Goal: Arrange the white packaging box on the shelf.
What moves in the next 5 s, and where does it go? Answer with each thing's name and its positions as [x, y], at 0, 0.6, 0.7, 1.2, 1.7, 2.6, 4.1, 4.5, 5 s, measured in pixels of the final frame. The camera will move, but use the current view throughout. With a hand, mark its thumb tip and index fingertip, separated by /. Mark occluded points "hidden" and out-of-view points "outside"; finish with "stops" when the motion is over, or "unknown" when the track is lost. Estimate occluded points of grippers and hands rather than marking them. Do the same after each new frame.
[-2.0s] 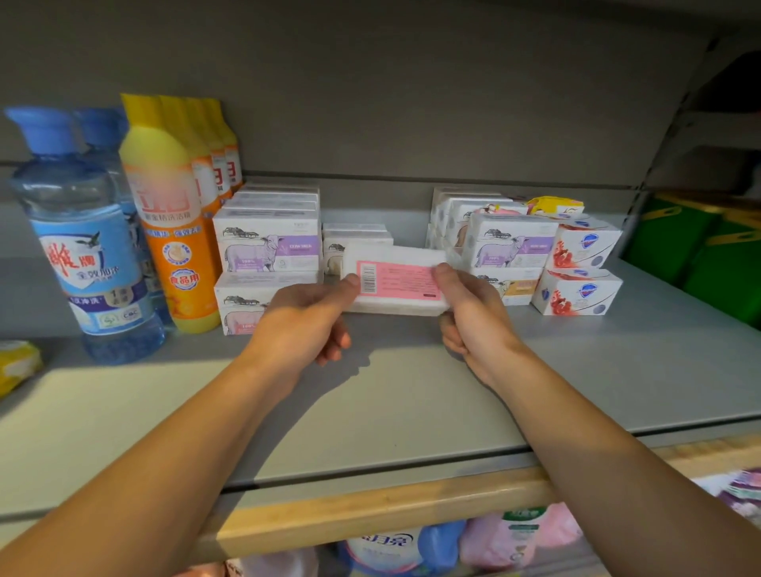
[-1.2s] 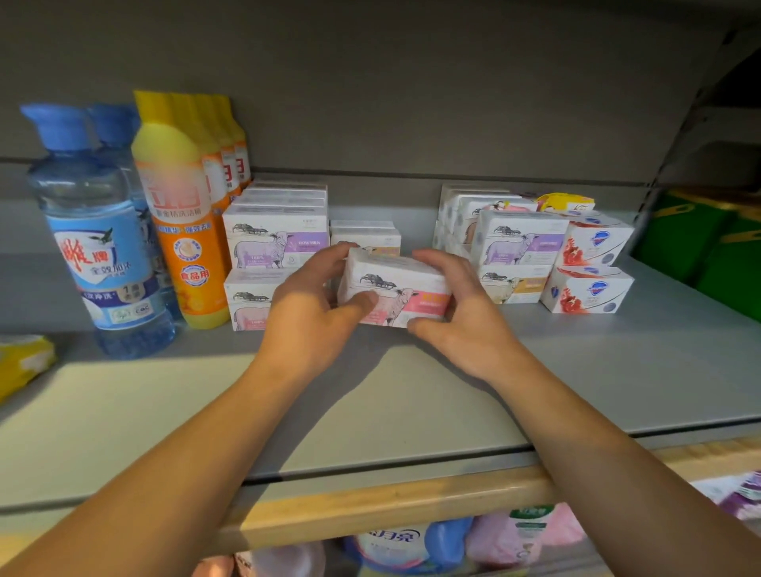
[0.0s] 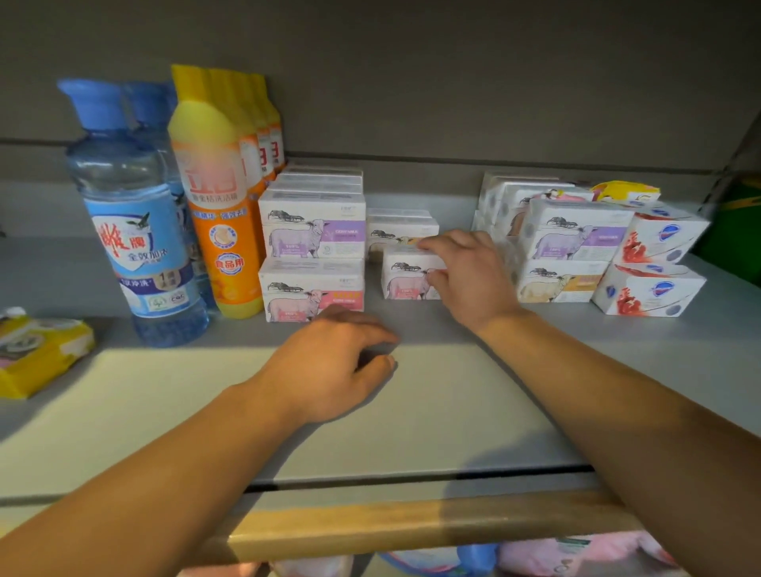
white soap box with pink cow label: [416, 274] [397, 250] [399, 250] [409, 240] stops
white soap box with purple cow label: [577, 233] [577, 233] [577, 233] [577, 233] [577, 221] [456, 293] [470, 289] [486, 279] [479, 304]
left hand: [394, 355]/[390, 348] [392, 356]/[391, 348] [391, 357]/[368, 358] [443, 333]/[440, 311] [455, 321]/[457, 312] [421, 284]/[410, 262] [419, 281]/[424, 293] [430, 294]/[425, 234] [430, 306]/[428, 256]
right hand: [433, 272]/[423, 239] [412, 250]/[402, 222] [412, 248]/[403, 219] [563, 225]/[573, 198] [571, 241]/[591, 197] [485, 282]/[474, 257] [499, 267]/[483, 286] [501, 271]/[506, 267] [461, 323]/[461, 263]

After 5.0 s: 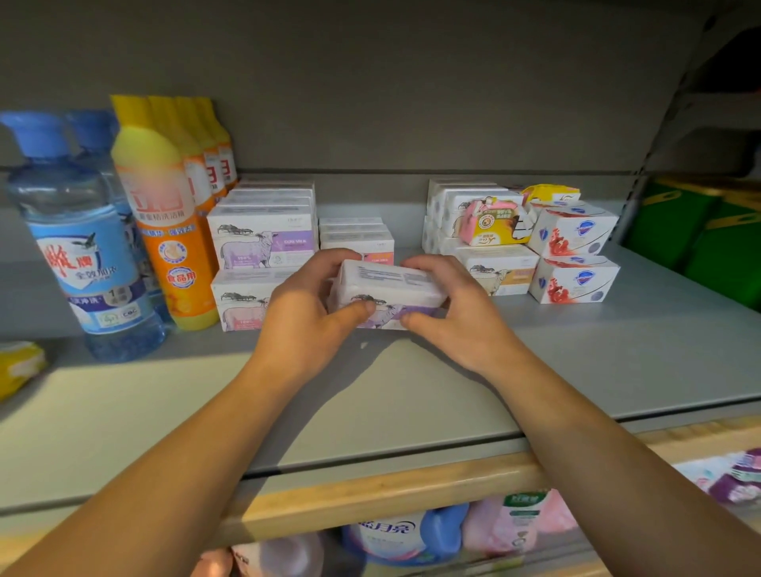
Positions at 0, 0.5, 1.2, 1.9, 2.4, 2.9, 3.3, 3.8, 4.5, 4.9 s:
white soap box with purple cow label: [390, 296] [400, 305] [362, 279] [352, 268] stops
yellow and pink soap packet: [495, 221] [495, 221] [495, 221] [495, 221] [495, 221] [482, 222] [409, 286] [374, 280] [387, 277] [377, 279]
left hand: [371, 305]/[364, 259] [361, 317]/[344, 272] [348, 363]/[343, 350] [345, 364]/[344, 348] [381, 344]/[373, 317] [382, 310]/[390, 299] [381, 279]/[373, 263] [348, 268]/[357, 274] [378, 292]/[372, 274] [364, 274]/[365, 282]
right hand: [402, 319]/[399, 264] [413, 311]/[407, 268] [376, 280]/[365, 251] [369, 270]/[356, 242] [448, 242]/[450, 211] [493, 226]/[493, 196] [410, 298]/[406, 274] [397, 295]/[390, 274] [426, 246]/[406, 291] [403, 270]/[394, 290]

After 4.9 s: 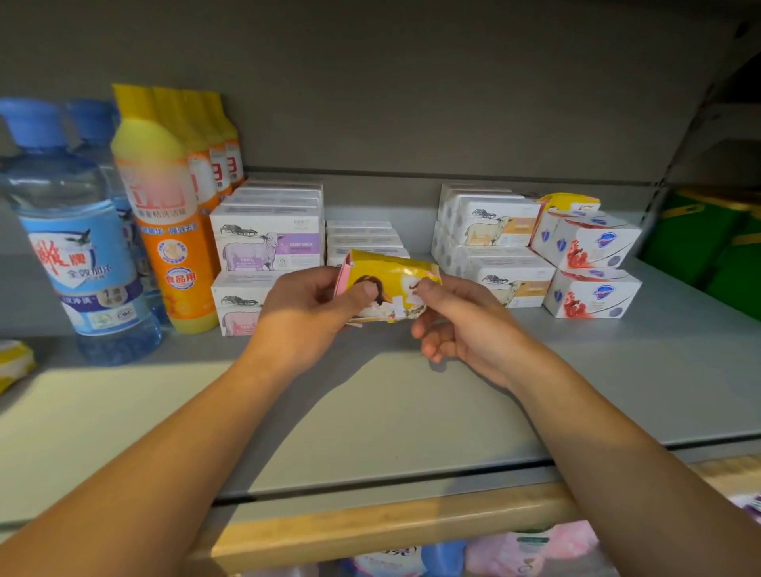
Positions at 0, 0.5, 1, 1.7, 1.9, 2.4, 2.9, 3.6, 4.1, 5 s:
yellow and pink soap packet: [386, 288] [395, 275] [210, 349] outside outside outside stops
white soap box with orange cow label: [517, 281] [517, 281] [517, 281] [517, 281] [517, 281] [517, 281] [517, 281] [503, 286] [394, 288] [404, 263]
left hand: [373, 283]/[373, 290] [342, 300]/[336, 259] [175, 357]/[191, 352] outside outside outside [395, 339]/[389, 313] [426, 354]/[417, 318] [378, 268]/[382, 260] [387, 287]/[377, 250]
right hand: [414, 280]/[404, 300] [423, 290]/[416, 249] [240, 356]/[237, 309] outside outside [60, 348]/[76, 314] [481, 296]/[492, 269] [498, 293]/[503, 254] [402, 278]/[402, 245] [450, 252]/[428, 259]

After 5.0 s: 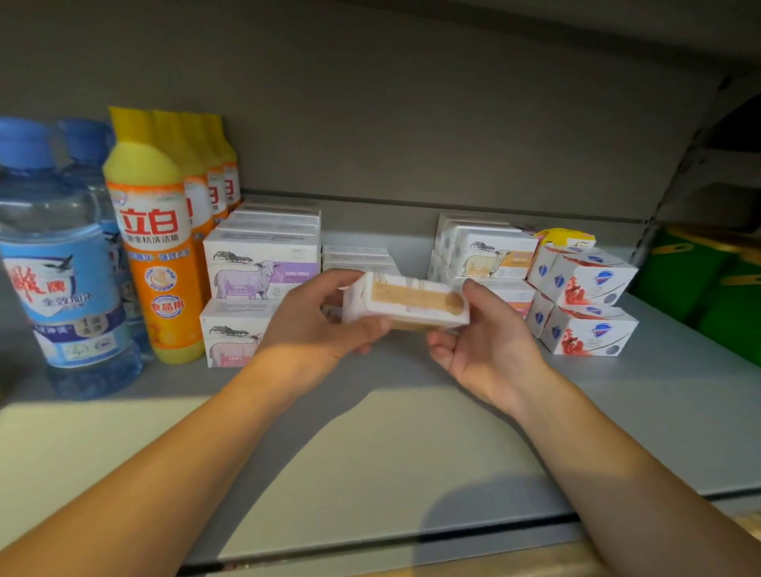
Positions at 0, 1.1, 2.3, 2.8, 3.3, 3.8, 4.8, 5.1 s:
white soap box with orange cow label: [407, 302] [416, 315] [382, 345] [337, 325] [327, 327] [373, 338] stops
white soap box with pink cow label: [511, 297] [511, 297] [511, 297] [511, 297] [511, 297] [511, 297] [456, 349] [371, 312]
left hand: [386, 323]/[377, 284] [387, 304]/[368, 272] [311, 348]/[299, 311] [307, 359]/[298, 309] [308, 356]/[301, 309] [365, 361]/[378, 330] [388, 335]/[382, 296] [345, 296]/[341, 276]
right hand: [452, 289]/[428, 294] [430, 310]/[432, 286] [398, 345]/[392, 300] [381, 321]/[369, 289] [379, 323]/[367, 289] [465, 302]/[471, 275] [434, 331]/[439, 300] [383, 283]/[385, 259]

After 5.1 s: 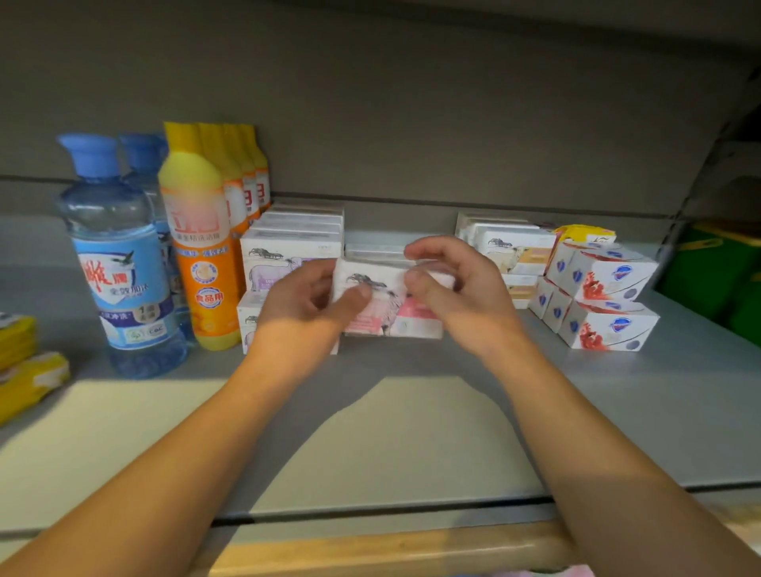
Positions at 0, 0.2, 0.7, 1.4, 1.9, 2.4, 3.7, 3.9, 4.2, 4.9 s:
white soap box with pink cow label: [392, 299] [375, 293] [403, 305] [389, 292] [394, 288] [385, 302] [380, 329] [388, 329] stops
left hand: [368, 288]/[365, 269] [346, 277]/[350, 270] [388, 332]/[373, 254] [349, 272]/[355, 303] [361, 279]/[355, 243] [386, 317]/[371, 266] [329, 342]/[323, 303] [344, 340]/[341, 302] [432, 362]/[439, 330] [461, 398]/[459, 371]
right hand: [403, 275]/[406, 253] [416, 291]/[409, 257] [435, 293]/[419, 286] [439, 279]/[420, 300] [423, 293]/[427, 259] [397, 323]/[399, 276] [388, 327]/[390, 291] [402, 313]/[403, 285] [468, 283]/[474, 264] [494, 263]/[505, 222]

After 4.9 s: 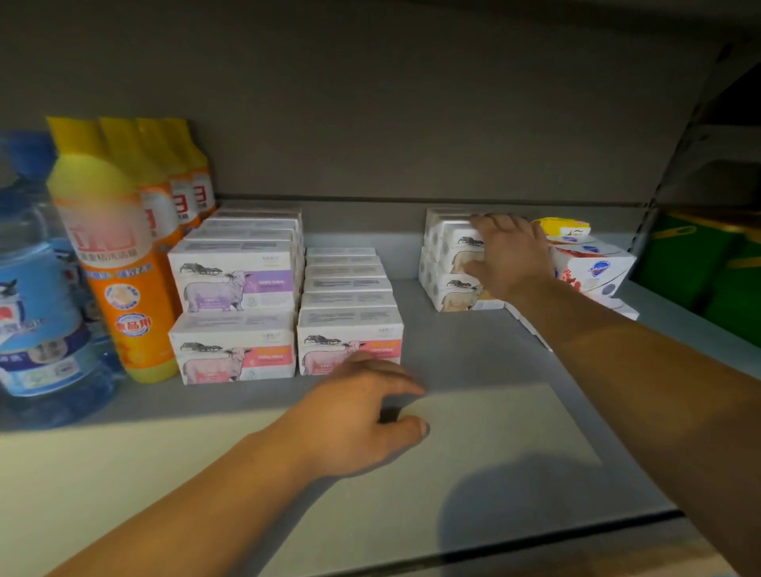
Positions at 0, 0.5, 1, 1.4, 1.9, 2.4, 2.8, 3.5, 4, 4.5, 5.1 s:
white soap box with orange cow label: [478, 249] [455, 243] [333, 278] [337, 284] [351, 260] [356, 276] [360, 279] [351, 278] [344, 264] [337, 235] [337, 228]
left hand: [430, 422]/[429, 388] [411, 378]/[416, 360] [317, 275]/[311, 255] [308, 271]/[296, 264] [318, 278]/[298, 238] [303, 266]/[307, 303] [300, 256]/[308, 237] [330, 299]/[309, 234] [269, 347]/[266, 320] [266, 338]/[269, 318] [265, 335]/[269, 317]
right hand: [466, 262]/[475, 218] [434, 263]/[451, 212] [331, 289]/[345, 222] [376, 270]/[379, 237] [387, 270]/[383, 249] [401, 256]/[391, 291] [402, 253]/[391, 253] [371, 303]/[372, 243] [354, 262]/[349, 223] [345, 236]/[340, 215] [342, 237]/[341, 198]

